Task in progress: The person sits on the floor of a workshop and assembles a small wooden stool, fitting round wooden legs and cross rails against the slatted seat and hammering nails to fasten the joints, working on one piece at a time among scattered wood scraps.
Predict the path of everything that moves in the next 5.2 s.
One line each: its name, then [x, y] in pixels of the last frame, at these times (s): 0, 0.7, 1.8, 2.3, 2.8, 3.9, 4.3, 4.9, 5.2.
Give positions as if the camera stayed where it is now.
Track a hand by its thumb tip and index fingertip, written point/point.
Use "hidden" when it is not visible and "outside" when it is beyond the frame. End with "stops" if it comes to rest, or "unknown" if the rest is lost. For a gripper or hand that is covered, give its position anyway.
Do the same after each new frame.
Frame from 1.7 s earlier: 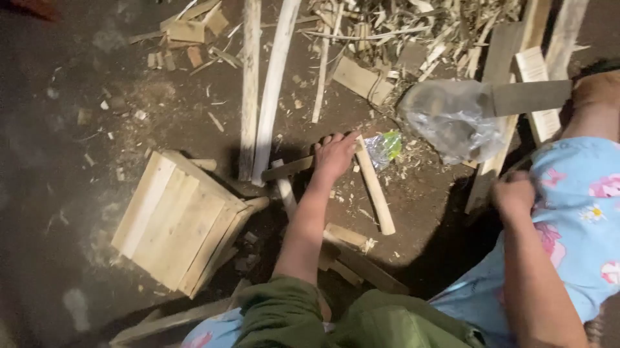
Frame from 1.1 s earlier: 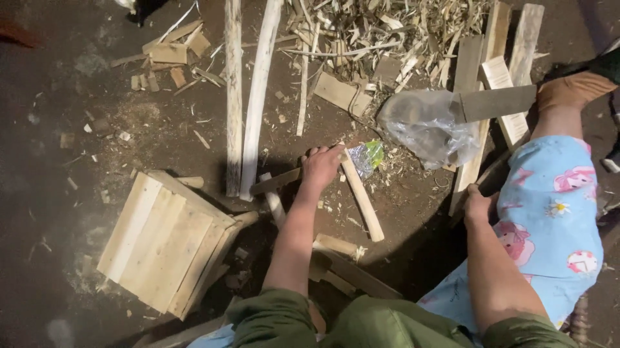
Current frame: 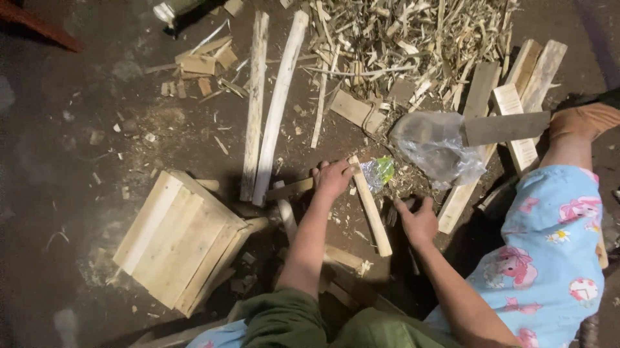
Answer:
claw hammer with black handle: [408, 237] [417, 210] [390, 183] [392, 178] [387, 180] [390, 179] [387, 180] [394, 187] [390, 189]
right hand: [396, 201]/[417, 204] [417, 228]/[423, 216] [384, 182]/[385, 177] [390, 174]/[386, 171] [386, 182]/[384, 177] [391, 181]/[387, 170] [387, 180]/[382, 170] [394, 189]/[391, 181] [390, 190]/[388, 187]

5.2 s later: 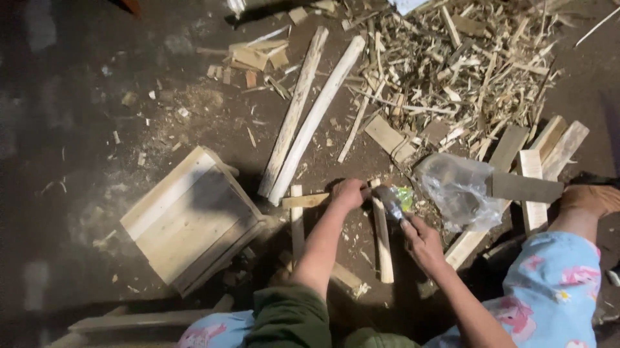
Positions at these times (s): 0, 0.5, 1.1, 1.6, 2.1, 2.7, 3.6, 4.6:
claw hammer with black handle: [403, 222] [407, 221] [406, 226] [411, 228] [413, 225] [413, 219] [423, 222] [399, 222]
left hand: [361, 190]/[365, 193] [366, 196]/[366, 193] [366, 193]/[366, 200] [369, 194]/[366, 201] [368, 192]/[367, 199] [367, 192]/[368, 198] [365, 193]/[362, 198] [363, 198]/[357, 204]
right hand: [404, 223]/[401, 220] [407, 223]/[404, 218] [405, 228]/[405, 239] [411, 224]/[407, 237] [413, 219]/[408, 231] [415, 211]/[406, 222] [421, 219]/[412, 226] [395, 217]/[389, 225]

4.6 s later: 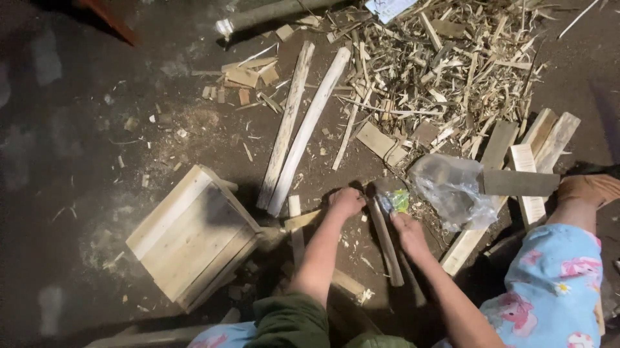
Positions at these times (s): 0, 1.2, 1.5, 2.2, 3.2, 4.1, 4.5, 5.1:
claw hammer with black handle: [399, 222] [420, 252] stops
flat wooden cross rail: [325, 213] [342, 218] [334, 207] [340, 203] [338, 214] stops
round pale wooden leg: [298, 240] [298, 240] [300, 237] [310, 254] [312, 267] [310, 265] stops
left hand: [362, 201]/[357, 207] [314, 234]/[309, 229] [302, 258]/[292, 244] [313, 277]/[309, 271] [303, 243]/[290, 216] [302, 241]/[288, 217] stops
right hand: [394, 218]/[389, 227] [422, 256]/[438, 244] [383, 266]/[402, 262] [386, 262]/[402, 258] [314, 233]/[308, 214] [321, 227]/[309, 217] [326, 228]/[312, 216] [327, 227]/[312, 215]

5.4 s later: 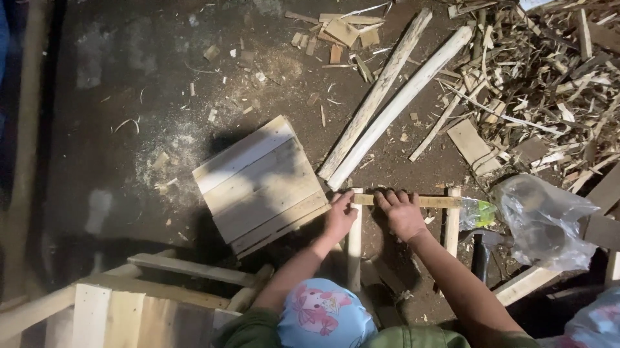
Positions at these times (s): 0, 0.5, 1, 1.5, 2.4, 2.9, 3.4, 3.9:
left hand: [356, 211]/[355, 193] [358, 211]/[355, 194] [357, 208]/[355, 187] [363, 210]/[358, 191] [355, 196]/[356, 190] [355, 200]/[354, 188] [353, 216]/[348, 186] [358, 219]/[345, 189]
right hand: [389, 210]/[378, 195] [388, 211]/[377, 196] [387, 209]/[377, 194] [385, 209]/[376, 194] [385, 229]/[382, 205] [428, 300]/[433, 273] [394, 341]/[383, 321] [395, 286]/[397, 261]

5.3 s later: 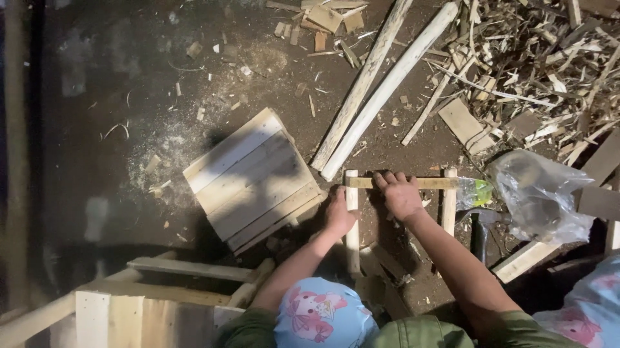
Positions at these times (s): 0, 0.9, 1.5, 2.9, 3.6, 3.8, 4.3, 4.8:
claw hammer with black handle: [479, 242] [479, 242] [479, 242] [479, 242] [480, 246] [483, 246] [444, 226] [386, 206]
left hand: [360, 213]/[348, 191] [361, 211]/[348, 189] [360, 211]/[347, 189] [351, 180]/[352, 179] stops
right hand: [389, 197]/[378, 177] [390, 191]/[377, 176] [390, 191]/[377, 176] [389, 193]/[377, 174] [475, 255]/[489, 251] [481, 255]/[492, 249] [435, 220]/[437, 214] [377, 203]/[381, 206]

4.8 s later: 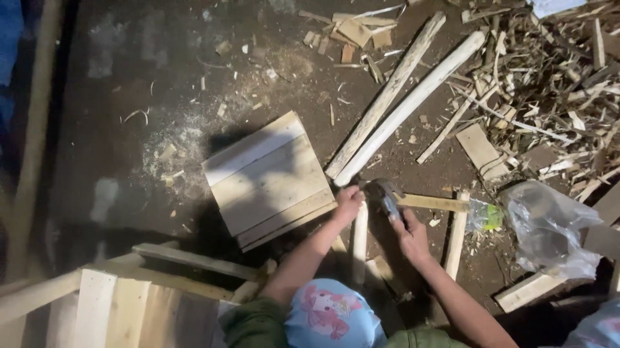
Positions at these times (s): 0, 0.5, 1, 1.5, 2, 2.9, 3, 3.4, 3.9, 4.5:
claw hammer with black handle: [399, 221] [400, 224] [402, 218] [397, 221] [413, 227] [411, 280] stops
left hand: [361, 194]/[362, 190] [362, 194]/[362, 193] [363, 198]/[361, 192] [368, 207]/[363, 193] [365, 206]/[364, 194] [366, 208]/[367, 196] [367, 209]/[367, 197] [369, 209]/[366, 197] [369, 212]/[369, 193] [371, 215]/[369, 199]
right hand: [390, 218]/[393, 221] [392, 217]/[396, 220] [395, 214]/[398, 220] [391, 217]/[394, 223] [408, 225]/[408, 231] [374, 200]/[377, 194] stops

